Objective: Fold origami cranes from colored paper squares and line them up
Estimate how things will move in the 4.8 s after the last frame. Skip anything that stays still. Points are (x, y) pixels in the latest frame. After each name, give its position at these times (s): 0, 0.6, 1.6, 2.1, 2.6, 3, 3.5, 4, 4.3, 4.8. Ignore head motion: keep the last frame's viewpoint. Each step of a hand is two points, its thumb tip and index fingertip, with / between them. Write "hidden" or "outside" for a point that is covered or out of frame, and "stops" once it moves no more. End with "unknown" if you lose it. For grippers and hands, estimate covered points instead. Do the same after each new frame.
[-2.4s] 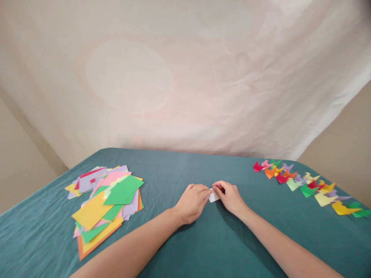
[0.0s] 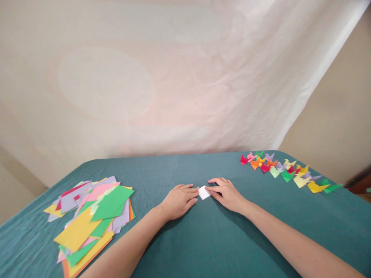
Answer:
left hand: (197, 201)/(204, 194) (195, 198)/(203, 194) (204, 208)/(206, 197) (203, 207)/(206, 196) (204, 209)/(207, 196) (201, 213)/(209, 203) (199, 222)/(208, 198) (201, 208)/(205, 198) (200, 204)/(202, 202) (195, 202)/(203, 200)
right hand: (211, 192)/(205, 190) (210, 196)/(205, 195) (214, 195)/(206, 193) (215, 194)/(204, 193) (221, 197)/(210, 201) (218, 196)/(210, 197) (214, 197)/(207, 196) (212, 198)/(207, 198) stops

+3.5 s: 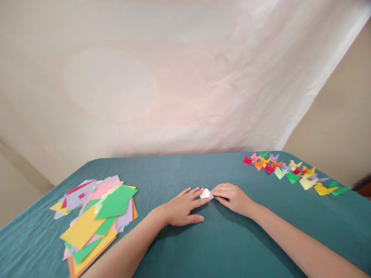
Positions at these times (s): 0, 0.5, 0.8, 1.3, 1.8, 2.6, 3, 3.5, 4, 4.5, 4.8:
left hand: (203, 222)/(212, 199) (204, 209)/(208, 198) (204, 204)/(205, 202) (198, 202)/(206, 201) (199, 202)/(206, 198) (199, 198)/(205, 194) (200, 199)/(205, 193) (201, 197)/(204, 195) (201, 196)/(203, 197) (204, 203)/(207, 199) (205, 201)/(206, 201)

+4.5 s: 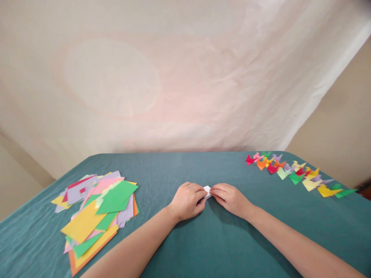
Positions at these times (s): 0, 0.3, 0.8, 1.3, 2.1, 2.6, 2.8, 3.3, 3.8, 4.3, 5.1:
left hand: (206, 201)/(209, 197) (206, 199)/(207, 199) (204, 199)/(207, 200) (201, 199)/(204, 198) (191, 200)/(201, 195) (202, 211)/(206, 198) (204, 215)/(206, 198) (205, 218)/(205, 199) (204, 217)/(203, 203) (205, 217)/(204, 198) (207, 216)/(203, 198)
right hand: (215, 196)/(209, 196) (214, 197)/(209, 197) (215, 197)/(209, 198) (213, 197)/(208, 199) (207, 191)/(208, 195) stops

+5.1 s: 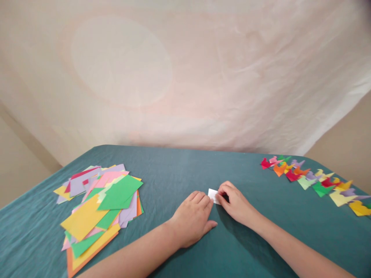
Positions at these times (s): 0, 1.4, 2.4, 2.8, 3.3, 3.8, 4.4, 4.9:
left hand: (219, 226)/(214, 204) (219, 223)/(219, 200) (218, 222)/(217, 201) (218, 222)/(217, 201) (218, 222)/(217, 201) (218, 222)/(217, 202) (211, 213)/(209, 206) (208, 209)/(218, 201)
right hand: (220, 195)/(221, 199) (220, 194)/(221, 199) (220, 196)/(220, 190) (221, 195)/(223, 186) (228, 200)/(216, 196) (220, 206)/(215, 200) stops

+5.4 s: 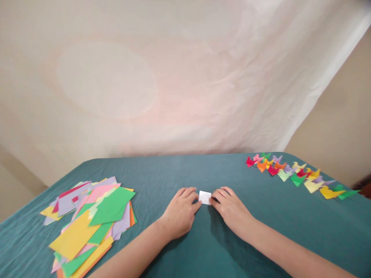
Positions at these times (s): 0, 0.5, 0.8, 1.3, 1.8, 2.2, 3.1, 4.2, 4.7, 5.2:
small white folded origami paper: (205, 198) (206, 197) (205, 197) (205, 202) (210, 191) (213, 193) (212, 197) stops
left hand: (196, 212)/(203, 206) (202, 193)/(204, 188) (201, 190)/(203, 192) (204, 202)/(203, 196) (212, 188)/(209, 191) (214, 190)/(211, 194) (213, 190)/(210, 196) (213, 192)/(210, 198) (210, 190)/(209, 198) (211, 202)/(215, 198)
right hand: (213, 204)/(210, 203) (214, 203)/(209, 203) (216, 203)/(209, 202) (216, 202)/(207, 199) (217, 193)/(217, 200) (217, 194)/(219, 202) (217, 193)/(217, 201) (217, 196)/(217, 202) (220, 195)/(218, 195) (218, 196)/(215, 197)

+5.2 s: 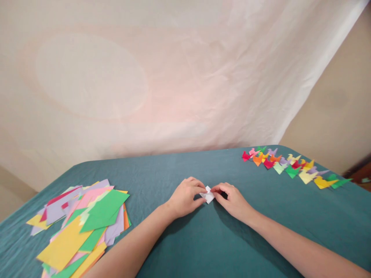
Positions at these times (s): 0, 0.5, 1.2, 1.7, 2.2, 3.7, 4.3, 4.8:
left hand: (207, 200)/(211, 196) (208, 207)/(209, 201) (206, 200)/(205, 201) (203, 200)/(204, 202) (205, 198)/(206, 200) (203, 195)/(204, 199) (202, 193)/(203, 194) (215, 222)/(208, 200)
right hand: (215, 193)/(211, 195) (213, 198)/(208, 199) (222, 198)/(210, 202) (221, 200)/(209, 204) (222, 200)/(208, 204) (219, 205)/(206, 201) stops

